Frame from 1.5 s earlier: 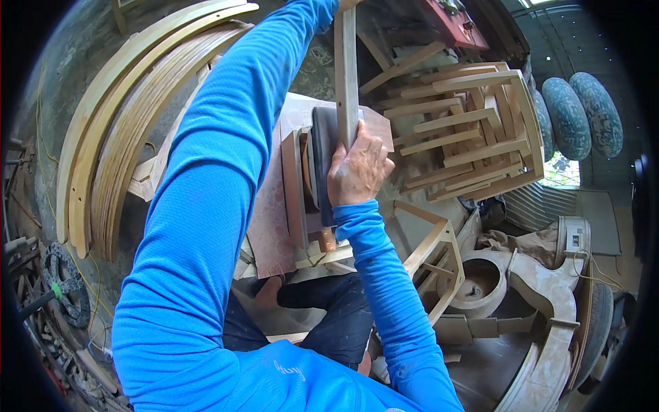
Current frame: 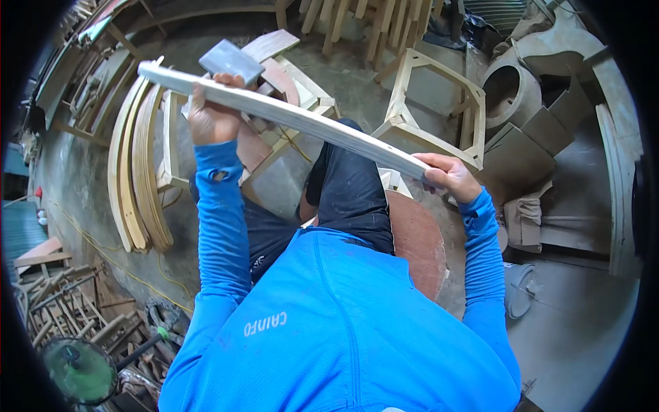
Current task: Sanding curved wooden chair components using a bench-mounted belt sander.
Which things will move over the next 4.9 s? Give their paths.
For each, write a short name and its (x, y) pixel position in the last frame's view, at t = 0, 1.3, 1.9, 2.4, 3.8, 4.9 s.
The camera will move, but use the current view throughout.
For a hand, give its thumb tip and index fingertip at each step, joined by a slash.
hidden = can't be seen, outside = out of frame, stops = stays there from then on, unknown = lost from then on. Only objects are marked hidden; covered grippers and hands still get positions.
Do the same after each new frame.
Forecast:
curved wooden slat: (299, 118) (336, 95) (455, 102) (443, 99) (445, 108) (445, 108)
left hand: (192, 86)/(208, 80) (317, 61)/(325, 63) (346, 154)/(345, 139) (305, 169)/(301, 158) (238, 158)/(235, 149) (155, 204)/(141, 203)
right hand: (425, 175)/(411, 159) (397, 206)/(387, 186) (446, 186)/(455, 180) (459, 171)/(468, 161) (403, 177)/(414, 167) (346, 163)/(346, 155)

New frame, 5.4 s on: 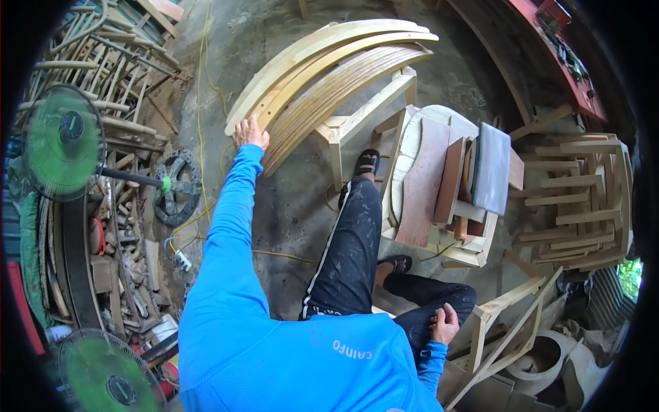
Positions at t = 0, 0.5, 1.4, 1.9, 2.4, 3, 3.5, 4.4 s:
curved wooden slat: (319, 62) (338, 69) (542, 194) (465, 285) (437, 297) (447, 231) (448, 292) (451, 180)
left hand: (264, 133)/(252, 116) (304, 142)/(298, 127) (529, 316)/(533, 276) (511, 263)/(507, 232) (479, 191)/(482, 162) (485, 110)/(484, 90) (471, 220)/(480, 188) (485, 90)/(486, 70)
right hand: (441, 309)/(445, 303) (431, 297)/(435, 291) (462, 348)/(502, 331) (424, 379)/(443, 372) (426, 388)/(442, 378) (455, 334)/(476, 315) (424, 380)/(442, 366) (452, 333)/(470, 313)

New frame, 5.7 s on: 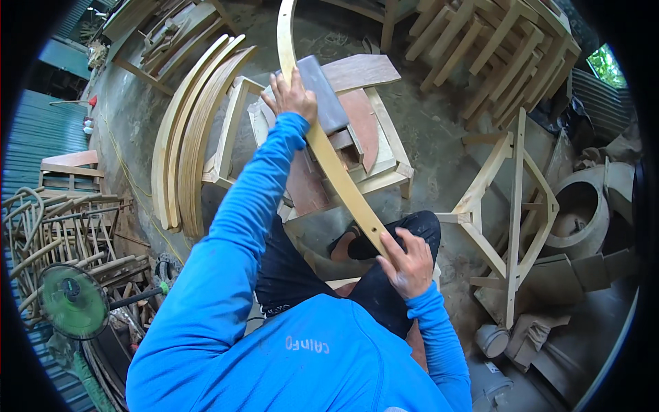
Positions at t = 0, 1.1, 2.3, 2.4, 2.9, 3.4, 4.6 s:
curved wooden slat: (314, 136) (290, 37) (350, 157) (348, 154) (287, 62) (272, 36) (393, 198)
left hand: (307, 92)/(292, 68) (295, 13)/(284, 4) (365, 168)/(344, 133) (365, 165)/(342, 130) (299, 44)/(279, 26) (279, 20)/(275, 11) (397, 224)/(356, 172)
right hand: (383, 260)/(385, 234) (310, 97)/(297, 76) (407, 307)/(399, 292) (410, 304)/(403, 290) (340, 155)/(327, 132) (308, 96)/(296, 76) (438, 335)/(450, 327)

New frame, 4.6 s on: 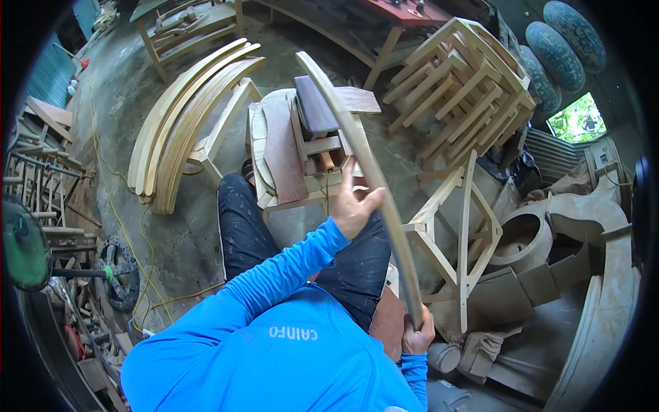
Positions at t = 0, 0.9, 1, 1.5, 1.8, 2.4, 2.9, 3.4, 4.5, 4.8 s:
curved wooden slat: (376, 180) (381, 187) (376, 168) (361, 141) (370, 188) (367, 164) (353, 127) (421, 88) (332, 200) (331, 176)
left hand: (383, 191)/(353, 155) (352, 111)/(330, 89) (344, 97)/(325, 77) (315, 62)/(297, 48) (337, 120)/(320, 95) (351, 116)/(333, 90) (349, 130)/(359, 111) (474, 84)/(449, 79) unknown
right hand: (407, 316)/(418, 305) (393, 343)/(395, 337) (395, 325)/(395, 321) (382, 268)/(381, 267) (390, 337)/(396, 329) (383, 322)/(393, 317) (400, 263)/(408, 249) (382, 218)/(426, 178) (389, 297)/(398, 276) (381, 265)/(389, 236)

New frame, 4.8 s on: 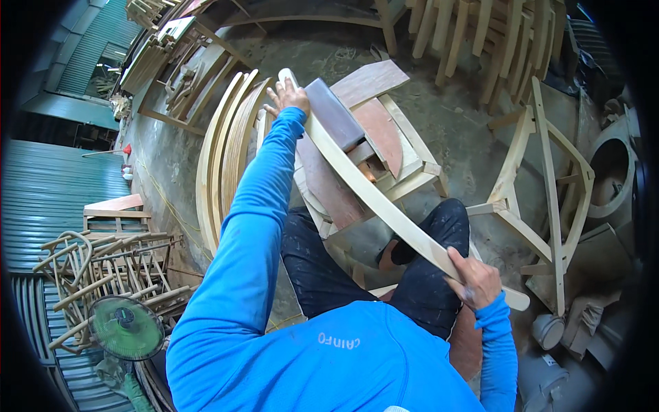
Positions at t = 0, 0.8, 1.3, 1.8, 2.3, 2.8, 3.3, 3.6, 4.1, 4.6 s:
curved wooden slat: (371, 196) (370, 202) (384, 233) (347, 160) (343, 132) (368, 195) (329, 140) (312, 115) (291, 90) (360, 166)
right hand: (450, 280)/(452, 249) (449, 291)/(449, 259) (457, 324)/(462, 295) (407, 237)/(397, 202) (372, 177)/(363, 143) (448, 309)/(446, 282) (405, 244)/(394, 217) (370, 192)/(356, 172) (345, 158)/(328, 136) (451, 285)/(436, 267)

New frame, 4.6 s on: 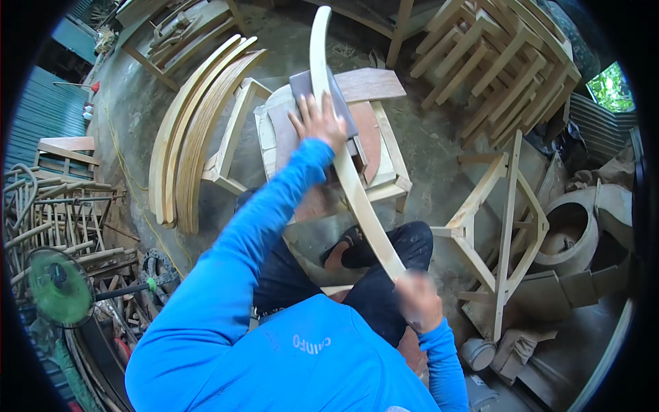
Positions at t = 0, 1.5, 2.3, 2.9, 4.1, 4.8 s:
curved wooden slat: (343, 165) (312, 56) (315, 56) (343, 156) (329, 111) (369, 224)
left hand: (340, 121)/(322, 93) (317, 30)/(316, 30) (318, 28)/(315, 18) (351, 142)/(339, 115) (322, 73)/(311, 53) (342, 132)/(326, 100)
right hand: (406, 298)/(398, 280) (328, 132)/(314, 109) (335, 122)/(319, 98) (409, 291)/(406, 264) (376, 210)/(374, 167) (419, 375)/(430, 350)

